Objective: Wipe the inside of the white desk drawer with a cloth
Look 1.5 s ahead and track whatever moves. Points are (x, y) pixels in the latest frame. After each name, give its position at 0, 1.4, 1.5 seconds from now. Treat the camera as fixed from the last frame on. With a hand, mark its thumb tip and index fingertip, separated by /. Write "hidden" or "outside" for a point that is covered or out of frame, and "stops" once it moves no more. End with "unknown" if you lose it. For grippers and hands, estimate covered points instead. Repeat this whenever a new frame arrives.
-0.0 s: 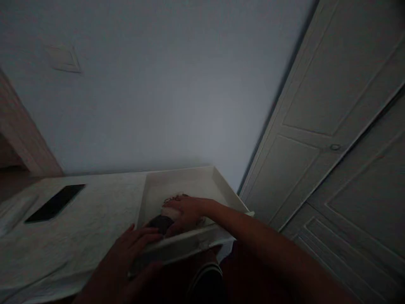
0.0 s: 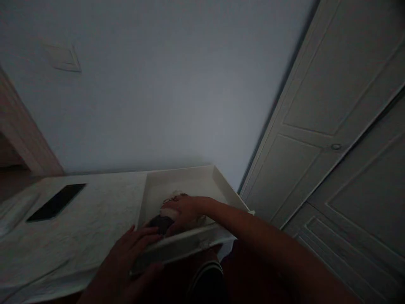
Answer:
brown and beige patterned cloth: (170, 213) (156, 243) (163, 240)
right hand: (170, 235)/(161, 207) (158, 279)/(142, 291) (168, 278)/(160, 286)

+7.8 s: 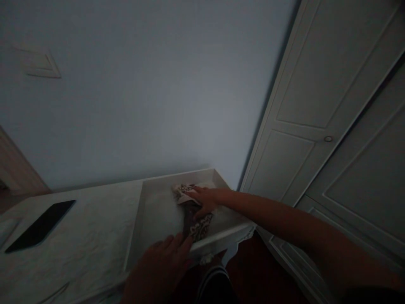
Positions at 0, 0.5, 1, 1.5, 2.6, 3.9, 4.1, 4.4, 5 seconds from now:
brown and beige patterned cloth: (193, 211) (167, 216) (191, 227) (197, 200) (221, 214) (205, 227) (202, 229) (216, 218) (198, 194)
left hand: (178, 258)/(191, 244) (181, 259)/(187, 254) (181, 261)/(188, 252) (184, 262)/(190, 257) (179, 260)/(184, 253) (186, 253)/(179, 232) (190, 254)/(174, 232) (188, 253)/(174, 255) (190, 254)/(179, 253)
right hand: (196, 221)/(183, 194) (162, 219)/(150, 206) (206, 232)/(193, 235) (195, 199)/(188, 191) (221, 223)/(206, 210) unknown

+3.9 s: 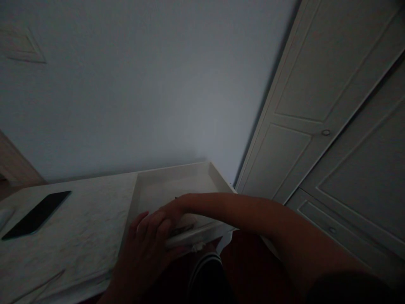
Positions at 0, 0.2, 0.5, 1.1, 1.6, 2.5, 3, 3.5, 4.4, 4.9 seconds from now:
brown and beige patterned cloth: (199, 217) (196, 219) (210, 209) (194, 186) (164, 209) (244, 200) (221, 170) (199, 182) (131, 220) (141, 204)
left hand: (178, 241)/(170, 222) (182, 242)/(167, 221) (180, 241)/(167, 243) (182, 242)/(171, 241) (182, 242)/(168, 239) (180, 244)/(172, 244) (183, 245)/(177, 244) (185, 248)/(177, 241) (178, 244)/(176, 238) (176, 245)/(176, 238)

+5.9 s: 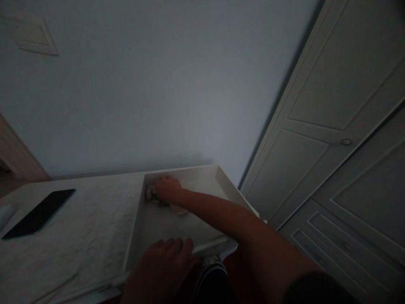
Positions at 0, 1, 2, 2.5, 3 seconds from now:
brown and beige patterned cloth: (165, 198) (223, 211) (189, 236) (218, 218) hidden
left hand: (185, 257)/(188, 254) (185, 260)/(190, 257) (192, 254)/(182, 233) (173, 266)/(169, 250) (165, 270)/(161, 248)
right hand: (157, 193)/(157, 187) (219, 215)/(207, 201) (165, 240)/(164, 242) (226, 218)/(212, 213) unknown

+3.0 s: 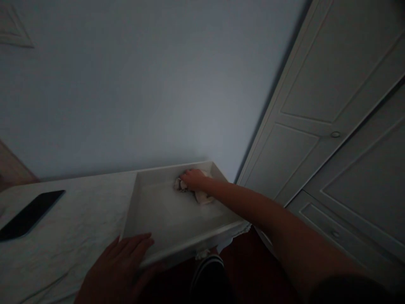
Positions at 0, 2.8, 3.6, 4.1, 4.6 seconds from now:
brown and beige patterned cloth: hidden (161, 262) (219, 257) (246, 262) (279, 266)
white desk drawer: (180, 209) (188, 216) (183, 219) (188, 280) outside
left hand: (156, 266)/(153, 245) (172, 242)/(171, 244) (215, 239)/(197, 228) outside outside

